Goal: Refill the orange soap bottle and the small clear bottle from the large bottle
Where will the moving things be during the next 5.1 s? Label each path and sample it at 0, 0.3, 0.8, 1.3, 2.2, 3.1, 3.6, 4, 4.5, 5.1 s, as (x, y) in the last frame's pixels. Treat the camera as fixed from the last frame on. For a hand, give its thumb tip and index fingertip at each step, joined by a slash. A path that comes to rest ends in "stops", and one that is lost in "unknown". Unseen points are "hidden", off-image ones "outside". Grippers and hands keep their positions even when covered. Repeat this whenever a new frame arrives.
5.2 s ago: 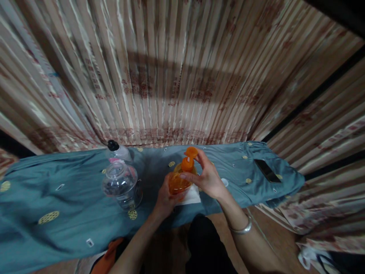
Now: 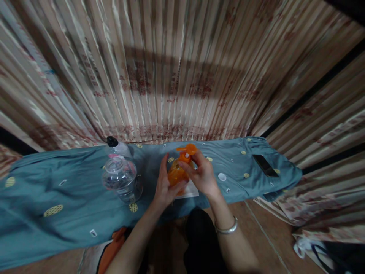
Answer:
left hand: (186, 178)/(170, 156) (192, 168)/(182, 151) (185, 168)/(182, 156) (187, 168)/(181, 154) (189, 170)/(180, 154) (189, 170)/(180, 155) (187, 170)/(178, 154) (187, 170)/(179, 155) (187, 170)/(179, 155) (183, 170)/(178, 155)

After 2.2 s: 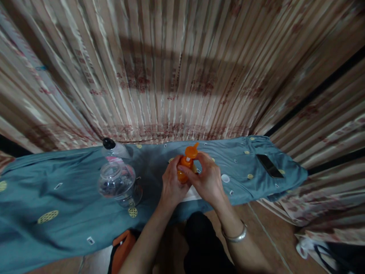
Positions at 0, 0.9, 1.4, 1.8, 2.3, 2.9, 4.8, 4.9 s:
orange soap bottle: (184, 173) (183, 172) (184, 172) (184, 172) (183, 173) (186, 174) (171, 169) (173, 169)
orange pump top: (190, 155) (190, 156) (189, 155) (190, 156) (189, 155) (190, 157) (168, 141) (174, 142)
white paper tissue: (192, 195) (192, 195) (192, 195) (192, 195) (192, 195) (192, 195) (186, 188) (197, 185)
left hand: (191, 174)/(182, 157) (192, 174)/(182, 157) (190, 173)/(180, 157) (190, 174)/(181, 157) (190, 173)/(182, 157) (185, 174)/(180, 158) (177, 176)/(166, 166) (179, 177)/(167, 166)
right hand: (180, 165)/(185, 158) (182, 169)/(182, 157) (182, 168)/(184, 154) (181, 169)/(183, 156) (182, 168)/(183, 157) (181, 169)/(185, 157) (192, 182)/(193, 183) (203, 177)/(204, 182)

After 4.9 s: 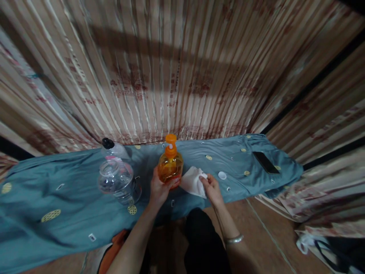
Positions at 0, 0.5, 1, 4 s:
orange soap bottle: (170, 167) (169, 169) (178, 171) (179, 173)
orange pump top: (171, 142) (173, 143) (184, 152) (185, 149)
white paper tissue: (193, 182) (176, 162) (170, 157) (193, 157)
left hand: (176, 175)/(165, 165) (179, 178)/(167, 167) (182, 182)/(175, 173) (184, 185)/(175, 169)
right hand: (199, 174)/(201, 180) (181, 162)/(176, 149) (203, 133)/(173, 145) (200, 145)/(176, 150)

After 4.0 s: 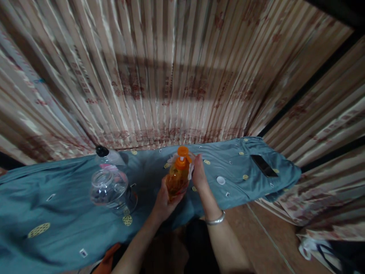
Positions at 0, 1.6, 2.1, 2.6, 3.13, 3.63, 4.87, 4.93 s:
orange soap bottle: (177, 180) (172, 180) (176, 180) (179, 174) (179, 180) (177, 178) (160, 170) (159, 169)
orange pump top: (182, 155) (171, 156) (181, 155) (181, 158) (184, 158) (183, 157) (161, 148) (160, 147)
white paper tissue: (190, 164) (183, 170) (184, 174) (186, 179) (190, 179) (187, 190) (176, 188) (176, 188)
left hand: (182, 192)/(172, 175) (178, 191)/(168, 176) (180, 193)/(173, 176) (185, 188)/(169, 168) (176, 189)/(167, 167) (183, 191)/(170, 170) (170, 178)/(150, 167) (170, 178)/(150, 167)
right hand: (197, 150)/(174, 156) (183, 155)/(173, 159) unknown

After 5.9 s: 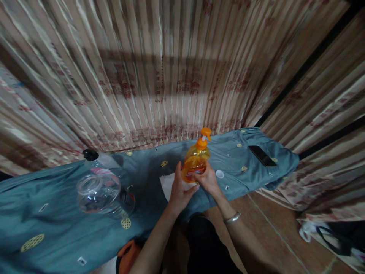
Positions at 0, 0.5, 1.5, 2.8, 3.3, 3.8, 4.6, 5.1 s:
orange soap bottle: (195, 162) (207, 145) (210, 144) stops
orange pump top: (205, 135) (219, 122) stops
small clear bottle with pink label: (103, 165) (103, 165) (103, 165) (103, 165) (135, 159) (167, 184) (179, 184) (177, 184)
black bottle cap: (90, 155) (90, 155) (90, 155) (90, 155) (137, 141) (169, 171) (181, 164) (178, 163)
left hand: (199, 184)/(182, 163) (185, 192)/(176, 174) (170, 194)/(167, 186) (165, 213)/(163, 205) (163, 208)/(151, 187) (179, 192)/(164, 173) (186, 203)/(174, 182) (183, 202)/(171, 180)
right hand: (188, 172)/(197, 161) (203, 155)/(207, 147) (194, 181)/(192, 171) (102, 165)/(106, 144) (131, 145)/(141, 147) (164, 174)/(165, 173) (186, 164)/(184, 156) (178, 168)/(178, 160)

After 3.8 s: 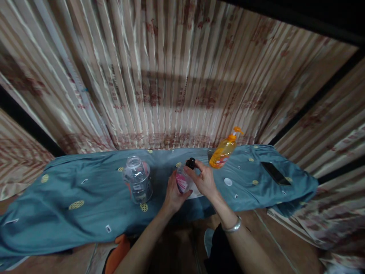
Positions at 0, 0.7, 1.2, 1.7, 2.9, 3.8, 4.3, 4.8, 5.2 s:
small clear bottle with pink label: (183, 179) (193, 182) (190, 182) (190, 181) (189, 180) (183, 174) stops
black bottle cap: (191, 163) (199, 160) (198, 159) (198, 158) (202, 159) (221, 170) (221, 177) (220, 184) (220, 184)
left hand: (192, 189)/(180, 170) (198, 198)/(188, 179) (196, 197)/(186, 177) (195, 197)/(185, 178) (191, 194)/(182, 175) (189, 187)/(177, 169) (192, 185)/(179, 167) (190, 187)/(181, 172) (179, 200)/(170, 182)
right hand: (185, 167)/(184, 167) (203, 161)/(201, 157) (197, 163)/(196, 159) (196, 163)/(192, 161) (194, 163)/(197, 158) (214, 173)/(214, 171) (214, 182)/(213, 173) (179, 186)/(183, 175) (180, 186)/(183, 175)

